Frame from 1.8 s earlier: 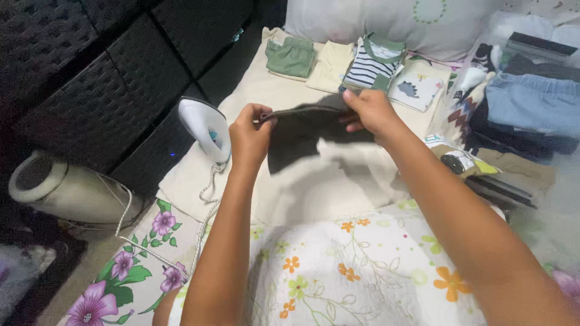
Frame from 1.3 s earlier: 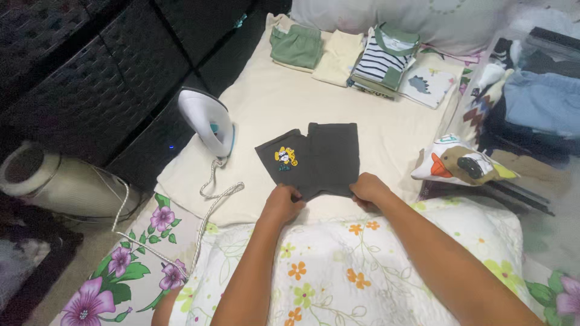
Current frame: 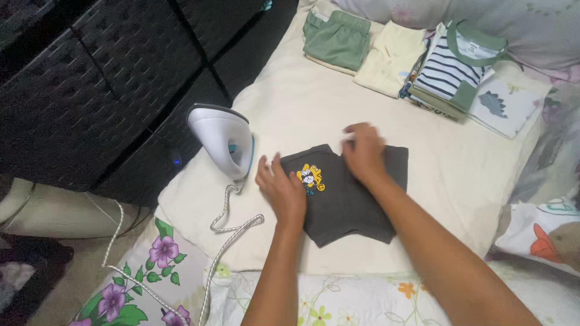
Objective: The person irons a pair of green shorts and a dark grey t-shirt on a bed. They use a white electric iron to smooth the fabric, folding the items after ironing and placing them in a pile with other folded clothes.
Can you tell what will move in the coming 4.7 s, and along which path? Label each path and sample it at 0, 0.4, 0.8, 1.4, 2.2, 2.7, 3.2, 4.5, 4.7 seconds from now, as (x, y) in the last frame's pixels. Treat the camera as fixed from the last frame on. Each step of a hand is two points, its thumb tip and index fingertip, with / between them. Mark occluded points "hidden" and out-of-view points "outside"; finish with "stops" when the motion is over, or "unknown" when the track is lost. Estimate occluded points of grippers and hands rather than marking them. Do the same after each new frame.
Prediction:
dark grey shorts with cartoon print: (337, 195) (355, 188) (355, 185) (350, 194) (341, 190) stops
white and blue electric iron: (224, 141) (224, 141) (224, 141) (224, 141) (220, 134) (341, 193) (319, 202) (313, 202) (326, 216)
left hand: (295, 177)/(282, 158) (352, 189)/(339, 154) (359, 186)/(335, 150) (328, 244)/(328, 237) (233, 212)/(234, 219) (310, 254)/(325, 258) (309, 253)/(311, 268) (302, 246)/(298, 258) (304, 249)/(303, 249)
right hand: (346, 143)/(348, 132) (389, 153)/(403, 153) (390, 151)/(407, 137) (387, 239)/(385, 232) (226, 172)/(231, 155) (338, 184)/(347, 183) (307, 186)/(323, 190) (301, 188)/(316, 191) (313, 200)/(331, 206)

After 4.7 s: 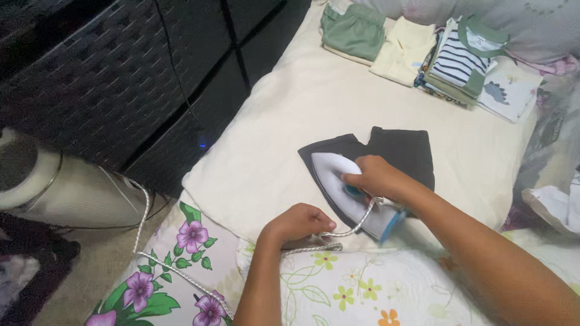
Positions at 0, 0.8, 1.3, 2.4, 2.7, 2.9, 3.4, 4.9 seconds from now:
white and blue electric iron: (353, 195) (350, 187) (352, 187) (358, 187) (360, 173) (371, 187) (366, 191) (390, 191)
left hand: (330, 228)/(327, 230) (306, 150)/(302, 154) (304, 150)/(303, 154) (303, 149)/(301, 152) (303, 149)/(301, 154) (303, 150)/(300, 153) (302, 149)/(300, 152) (300, 154)/(295, 158)
right hand: (342, 179)/(358, 185) (342, 168)/(353, 178) (345, 167)/(353, 176) (355, 162)/(366, 175) (353, 144)/(363, 157) (365, 165)/(373, 176) (358, 176)/(369, 183) (381, 173)/(389, 181)

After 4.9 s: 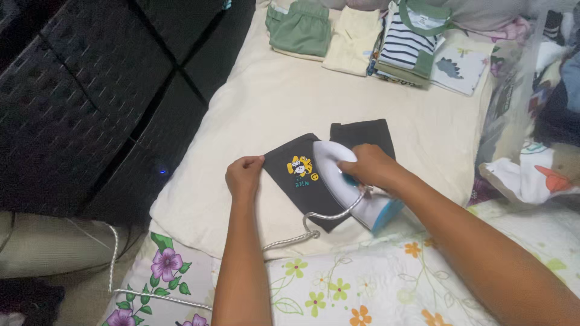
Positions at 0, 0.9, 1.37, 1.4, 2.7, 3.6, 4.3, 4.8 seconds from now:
white and blue electric iron: (352, 184) (347, 176) (340, 177) (342, 179) (301, 180) (372, 196) (386, 188) (393, 172)
left hand: (263, 158)/(260, 163) (276, 171)/(269, 160) (277, 174)/(266, 159) (277, 174)/(266, 158) (245, 170)/(242, 162) (318, 164)/(312, 152) (268, 163)/(253, 141) (288, 165)/(288, 158)
right hand: (341, 166)/(352, 173) (334, 159)/(347, 166) (326, 157)/(338, 159) (328, 161)/(340, 162) (287, 168)/(298, 167) (360, 176)/(374, 183) (377, 171)/(389, 173) (382, 157)/(393, 166)

